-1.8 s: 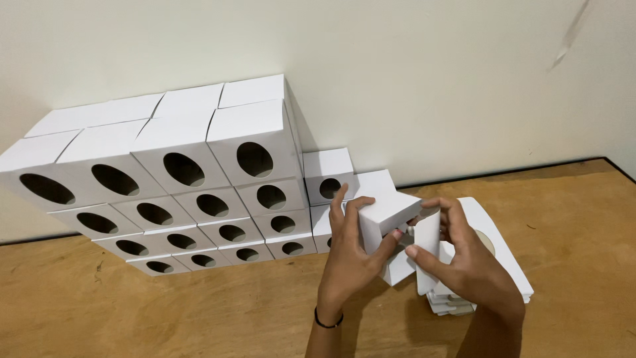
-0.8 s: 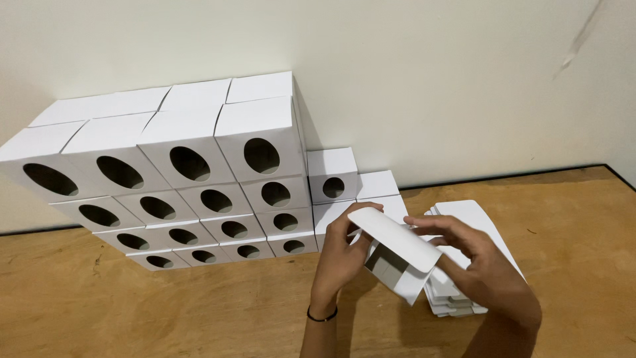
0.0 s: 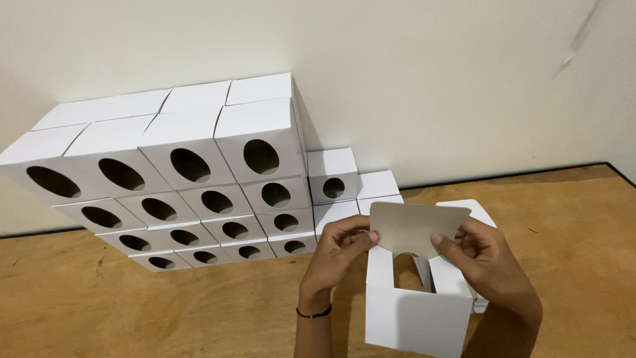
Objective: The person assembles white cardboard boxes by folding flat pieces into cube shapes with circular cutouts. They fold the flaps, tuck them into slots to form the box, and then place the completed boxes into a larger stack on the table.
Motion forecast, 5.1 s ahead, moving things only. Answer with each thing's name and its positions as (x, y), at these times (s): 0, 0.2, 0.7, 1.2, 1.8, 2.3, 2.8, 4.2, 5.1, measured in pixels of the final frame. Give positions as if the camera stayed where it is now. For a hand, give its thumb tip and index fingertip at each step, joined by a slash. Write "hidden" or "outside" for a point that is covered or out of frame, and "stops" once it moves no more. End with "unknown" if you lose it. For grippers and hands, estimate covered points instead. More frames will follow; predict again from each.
white cardboard box with round cutout: (417, 286) (415, 290) (421, 280) (409, 301) (411, 313) (410, 304) (387, 301) (382, 295) (388, 285)
left hand: (378, 235)/(386, 226) (380, 236)/(387, 229) (382, 249)/(398, 220) (390, 234)/(404, 231) (391, 235)/(400, 239) (400, 236)/(402, 246) (395, 234)/(387, 255) (375, 227)/(357, 255) (360, 227)/(371, 237)
right hand: (437, 238)/(430, 235) (437, 246)/(430, 242) (441, 235)/(437, 219) (433, 234)/(429, 215) (424, 243)/(418, 242) (413, 248)/(413, 233) (395, 241)/(407, 255) (409, 258)/(452, 268) (443, 229)/(465, 256)

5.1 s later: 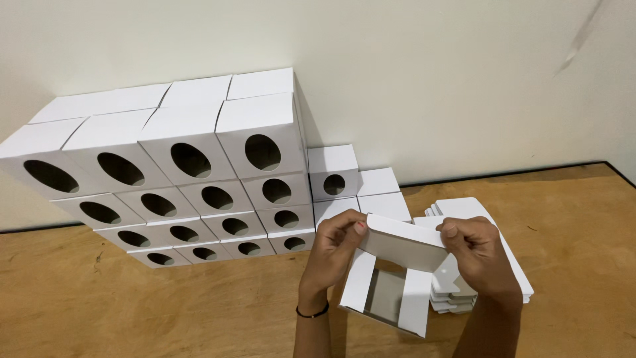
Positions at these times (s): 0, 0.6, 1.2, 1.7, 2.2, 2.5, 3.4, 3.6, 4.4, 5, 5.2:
white cardboard box with round cutout: (391, 280) (412, 270) (408, 253) (399, 255) (392, 254) (391, 249) (383, 246) (382, 245) (384, 244) stops
left hand: (363, 222)/(374, 232) (366, 321)/(391, 217) (387, 288)/(383, 207) (381, 283)/(376, 206) (373, 276)/(368, 203) (368, 266)/(362, 198) (373, 275)/(359, 198) (372, 274)/(358, 197) (373, 270)/(360, 196) (379, 278)/(359, 197) (380, 278)/(357, 197)
right hand: (446, 225)/(467, 251) (508, 204)/(504, 243) (449, 225)/(480, 195) (467, 227)/(462, 223) (433, 254)/(446, 232) (428, 269)/(428, 246) (432, 256)/(428, 244) (426, 257)/(424, 240) (450, 262)/(430, 242) (454, 253)/(436, 239) (454, 252)/(433, 240)

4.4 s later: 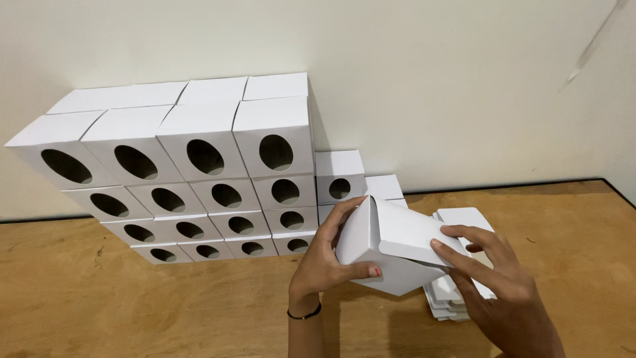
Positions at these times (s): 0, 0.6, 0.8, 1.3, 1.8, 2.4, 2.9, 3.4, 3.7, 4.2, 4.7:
white cardboard box with round cutout: (391, 247) (393, 245) (392, 245) (392, 244) (396, 249) (405, 262) (413, 255) (416, 247) (409, 255) (408, 250) (404, 244)
left hand: (380, 271)/(367, 199) (386, 279)/(367, 200) (386, 278)/(365, 200) (384, 281)/(363, 198) (382, 287)/(367, 204) (380, 282)/(373, 206) (393, 279)/(372, 222) (348, 225)/(367, 188) (376, 241)/(386, 218) (385, 263)/(387, 225) (395, 250)/(385, 226)
right hand: (454, 267)/(435, 246) (457, 258)/(441, 243) (457, 257)/(438, 244) (465, 252)/(436, 239) (456, 242)/(514, 187) (422, 300)/(425, 245) (430, 287)/(427, 236) (428, 285)/(428, 241) (422, 294)/(418, 255) (447, 237)/(423, 227) (433, 240)/(425, 239)

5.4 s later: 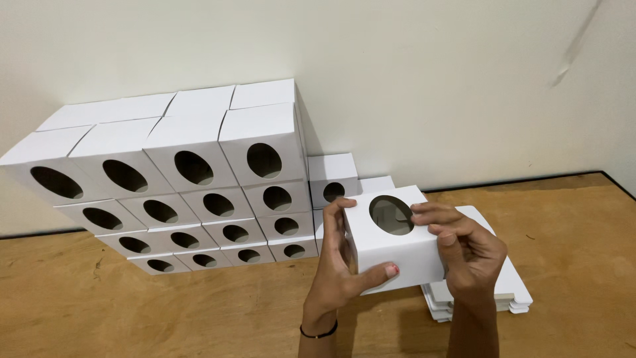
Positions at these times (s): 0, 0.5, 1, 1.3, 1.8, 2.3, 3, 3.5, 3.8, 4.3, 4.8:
white cardboard box with round cutout: (394, 240) (391, 237) (393, 240) (391, 241) (386, 237) (382, 236) stops
left hand: (393, 267)/(356, 206) (392, 266)/(355, 203) (397, 270)/(359, 208) (395, 272)/(358, 208) (396, 267)/(356, 209) (392, 266)/(352, 208) (386, 262)/(354, 208) (385, 263)/(358, 209) (386, 262)/(361, 208) stops
right hand: (443, 233)/(431, 235) (439, 233)/(424, 232) (422, 244)/(418, 236) (414, 247)/(411, 242) (400, 244)/(403, 244) (388, 245)/(387, 237) (379, 244)/(374, 240) (370, 252)/(373, 245) (379, 244)/(376, 254) (366, 247)/(364, 244) (376, 240)/(363, 242)

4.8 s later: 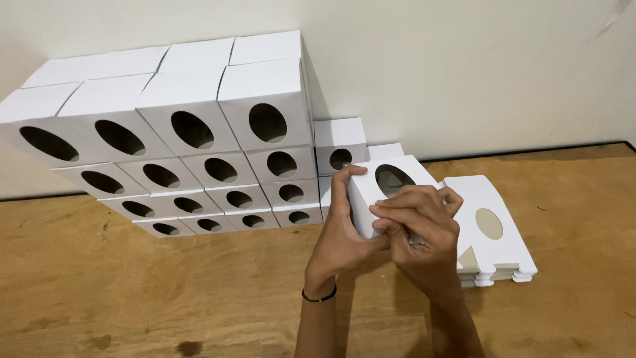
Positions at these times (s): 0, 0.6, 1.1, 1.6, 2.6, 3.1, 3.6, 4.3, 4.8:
white cardboard box with round cutout: (396, 202) (394, 201) (394, 200) (397, 212) (431, 224) (430, 237) (424, 234) (404, 218) (410, 227)
left hand: (394, 228)/(364, 174) (392, 240)/(363, 174) (403, 238)/(358, 168) (360, 188)/(373, 171) (391, 253)/(379, 173) (398, 266)/(386, 185) (393, 263)/(389, 181) (372, 249)/(374, 180) (380, 240)/(379, 174)
right hand: (385, 210)/(372, 212) (367, 220)/(370, 204) (393, 224)/(413, 183) (408, 248)/(430, 186) (457, 223)/(467, 206) (447, 227)/(462, 210) (453, 210)/(458, 202) (423, 216)/(420, 209) (432, 205)/(425, 192)

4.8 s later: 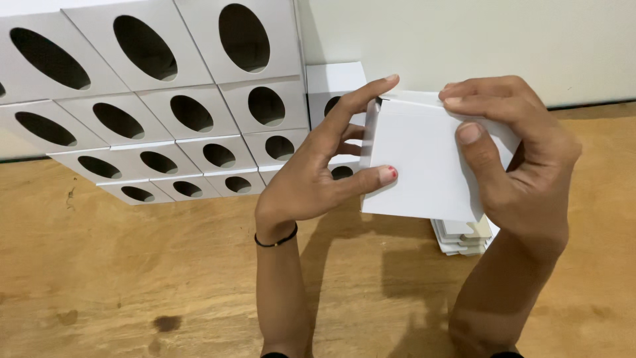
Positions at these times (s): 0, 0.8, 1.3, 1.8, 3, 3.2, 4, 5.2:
white cardboard box with round cutout: (432, 154) (428, 129) (423, 123) (422, 118) (425, 69) (452, 87) (384, 99) (403, 97)
left hand: (393, 173)/(392, 84) (394, 110)/(396, 87) (381, 99)/(381, 92) (378, 95)/(381, 82) (393, 130)/(368, 31) (402, 133)/(401, 52) (388, 122)/(387, 82) (377, 123)/(371, 100)
right hand: (464, 122)/(455, 107) (472, 105)/(467, 98) (506, 93)/(475, 97) (501, 83)/(476, 58) (465, 93)/(504, 8) (484, 80)/(489, 42) (394, 101)/(403, 112) (420, 116)/(427, 104)

